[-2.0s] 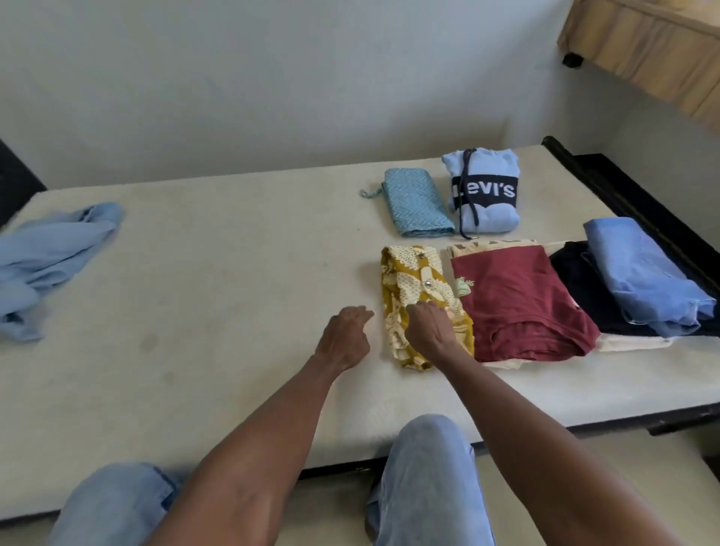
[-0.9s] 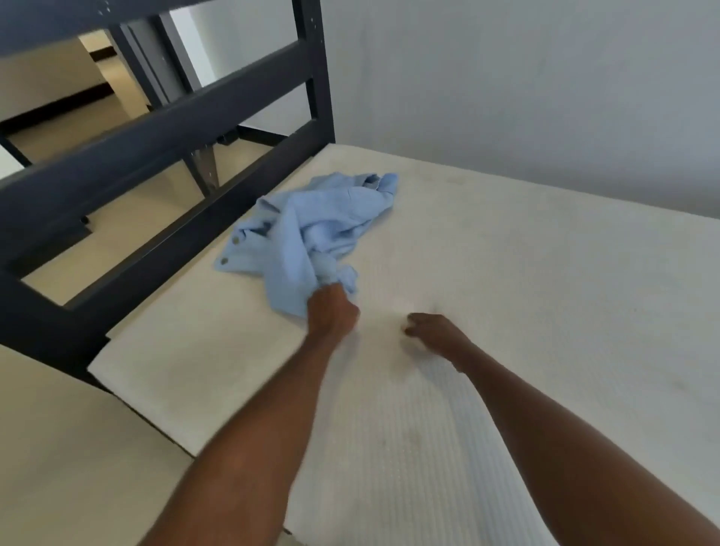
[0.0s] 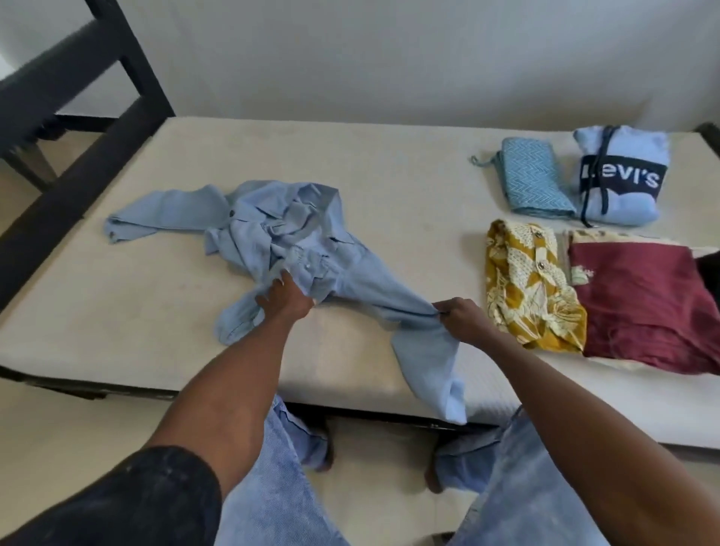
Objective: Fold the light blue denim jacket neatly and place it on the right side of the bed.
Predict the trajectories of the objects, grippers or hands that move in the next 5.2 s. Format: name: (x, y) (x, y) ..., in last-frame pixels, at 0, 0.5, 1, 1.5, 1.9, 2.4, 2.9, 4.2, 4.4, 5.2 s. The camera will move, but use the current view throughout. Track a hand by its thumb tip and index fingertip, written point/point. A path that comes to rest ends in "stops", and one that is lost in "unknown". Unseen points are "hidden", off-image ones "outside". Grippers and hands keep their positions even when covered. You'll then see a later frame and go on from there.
light blue denim jacket: (304, 250) (353, 313) (363, 311) (371, 283) (371, 313) (374, 373) (381, 364) (374, 304) (377, 309) (378, 311)
left hand: (310, 300)/(285, 279) (435, 401)/(434, 400) (312, 274)/(331, 244) (284, 186)/(289, 181) (289, 286)/(275, 287) (309, 300)/(303, 300) (349, 262)/(347, 266) (377, 354)/(367, 353) (338, 343)/(348, 353) (373, 334)/(374, 346)
right hand: (449, 313)/(432, 308) (389, 339)/(406, 300) (408, 305)/(399, 276) (439, 219)/(440, 216) (435, 232)/(438, 249) (408, 281)/(419, 299) (419, 258)/(417, 275) (429, 321)/(422, 308) (385, 363)/(378, 358) (421, 372)/(430, 370)

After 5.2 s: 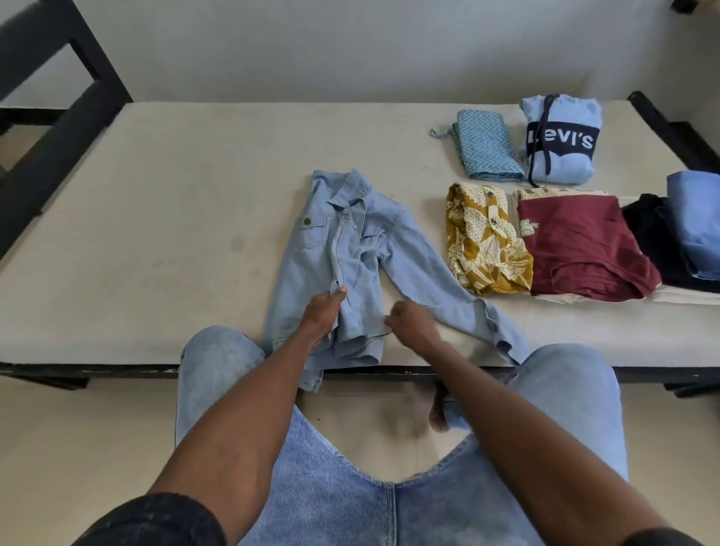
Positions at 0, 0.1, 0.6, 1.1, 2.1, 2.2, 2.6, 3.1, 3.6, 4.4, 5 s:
light blue denim jacket: (349, 270) (346, 272) (358, 276) (359, 279) (357, 276) (358, 278) (358, 279) (360, 280) (358, 280) stops
left hand: (344, 287)/(346, 300) (343, 293)/(349, 300) (343, 307)/(341, 323) (336, 342)/(338, 345) (347, 324)/(352, 328) (342, 324)/(347, 330) (349, 336)/(351, 333) (363, 330)/(350, 328) (357, 331)/(353, 333) (322, 319)/(322, 318) (320, 326)/(324, 328)
right hand: (389, 318)/(398, 316) (363, 323)/(378, 317) (418, 318)/(420, 307) (408, 332)/(410, 330) (394, 306)/(396, 309) (360, 329)/(362, 331) (365, 336)/(366, 337) (370, 334)/(376, 329) (374, 342)/(365, 338) (363, 326)/(356, 323) (354, 339)/(348, 335)

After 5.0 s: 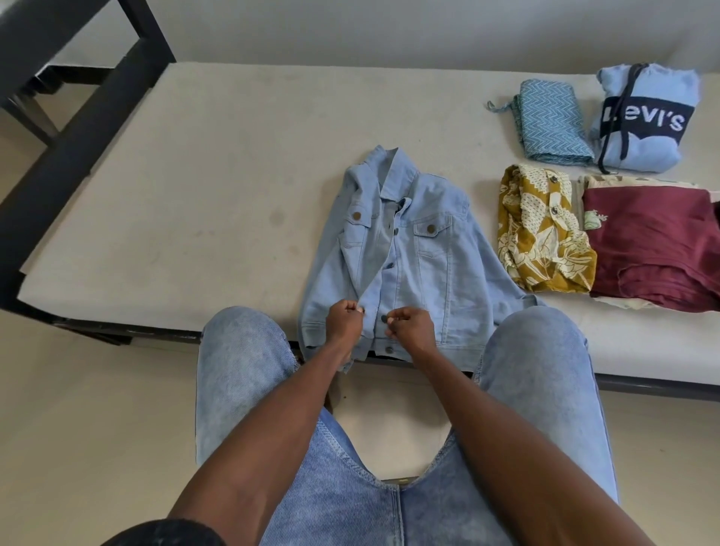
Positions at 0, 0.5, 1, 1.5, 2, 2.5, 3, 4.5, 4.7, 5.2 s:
left hand: (359, 310)/(363, 312) (379, 312)/(374, 318) (383, 316)/(374, 327) (385, 320)/(385, 317) (389, 315)/(386, 318) (380, 318)/(385, 320) (391, 252)/(379, 263) (395, 260)/(396, 262) (390, 259)/(396, 261) (399, 265)/(396, 265)
right hand: (393, 326)/(387, 322) (392, 318)/(390, 321) (392, 319)/(389, 324) (394, 319)/(393, 319) (395, 315)/(395, 320) (399, 319)/(403, 317) (398, 290)/(383, 285) (404, 269)/(400, 270) (404, 266)/(401, 269) (399, 261)/(398, 266)

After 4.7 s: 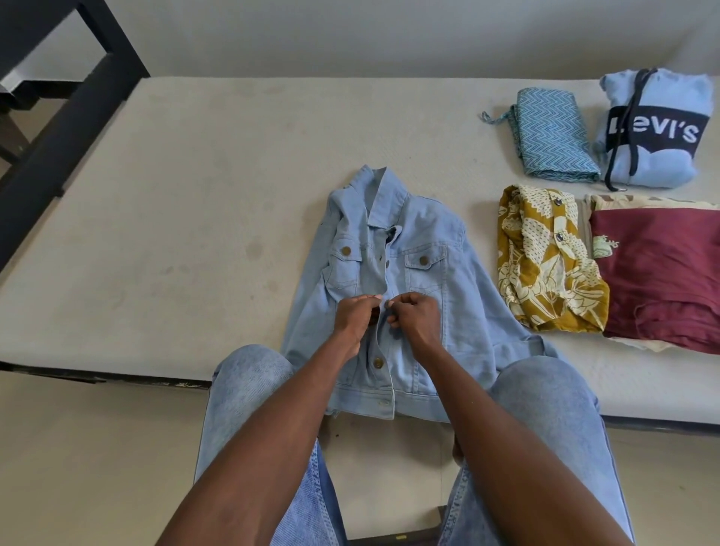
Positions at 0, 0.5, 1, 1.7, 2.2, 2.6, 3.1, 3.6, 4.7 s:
left hand: (379, 299)/(385, 302) (389, 307)/(385, 306) (380, 309)/(384, 310) (377, 302)/(381, 304) (378, 308)/(378, 304) (373, 255)/(373, 267) (375, 262)/(378, 262) (380, 258)/(378, 259) (381, 251)/(386, 255)
right hand: (394, 307)/(391, 310) (388, 301)/(387, 308) (396, 313)/(393, 312) (393, 306)/(393, 300) (391, 310)/(395, 302) (390, 281)/(387, 281) (386, 267)/(385, 266) (404, 265)/(399, 264) (398, 257)/(393, 256)

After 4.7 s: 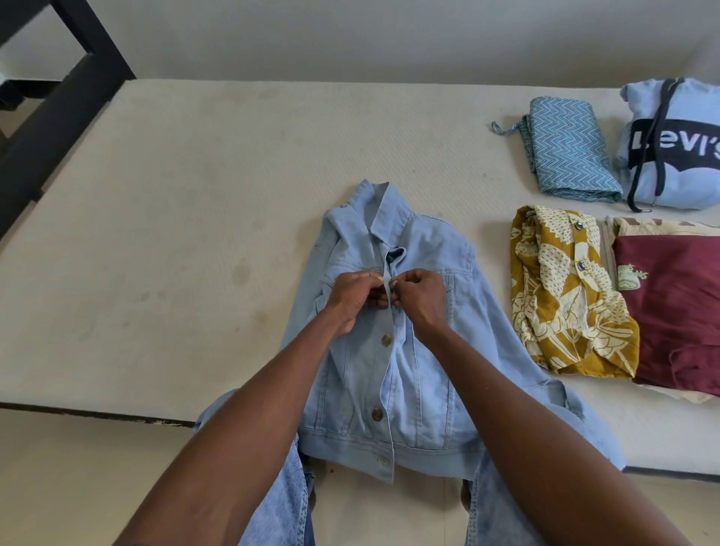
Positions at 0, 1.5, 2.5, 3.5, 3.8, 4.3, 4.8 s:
left hand: (382, 282)/(388, 286) (366, 263)/(370, 259) (352, 243)/(355, 248) (379, 227)/(385, 234) (373, 226)/(383, 238) (386, 231)/(387, 237) (385, 233)/(387, 235)
right hand: (401, 289)/(395, 288) (401, 286)/(382, 267) (397, 251)/(399, 255) (391, 230)/(389, 233) (395, 232)/(389, 232) (394, 231)/(388, 235) (402, 232)/(397, 237)

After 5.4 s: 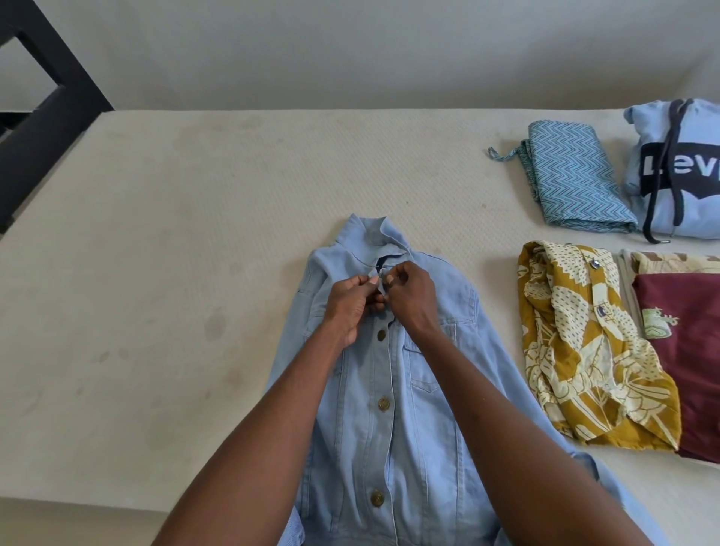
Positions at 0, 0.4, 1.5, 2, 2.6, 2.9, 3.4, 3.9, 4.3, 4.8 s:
light blue denim jacket: (389, 404) (389, 404) (389, 403) (390, 403) (390, 404) (395, 407) (405, 414) (404, 409) (428, 438) (359, 502)
left hand: (378, 280)/(383, 285) (374, 280)/(379, 276) (370, 277)/(375, 286) (371, 281)/(380, 287) (426, 367)/(421, 330) (377, 416)/(390, 388) (451, 366)/(477, 353) (490, 382)/(509, 380) (470, 323)/(462, 321) (153, 164)/(110, 221)
right hand: (398, 287)/(389, 284) (395, 284)/(387, 279) (392, 279)/(385, 280) (390, 284)/(396, 277) (479, 316)/(474, 305) (529, 395)/(526, 389) (527, 390)/(530, 395) (504, 440)/(506, 453) (538, 380)/(531, 391) (625, 254)/(578, 243)

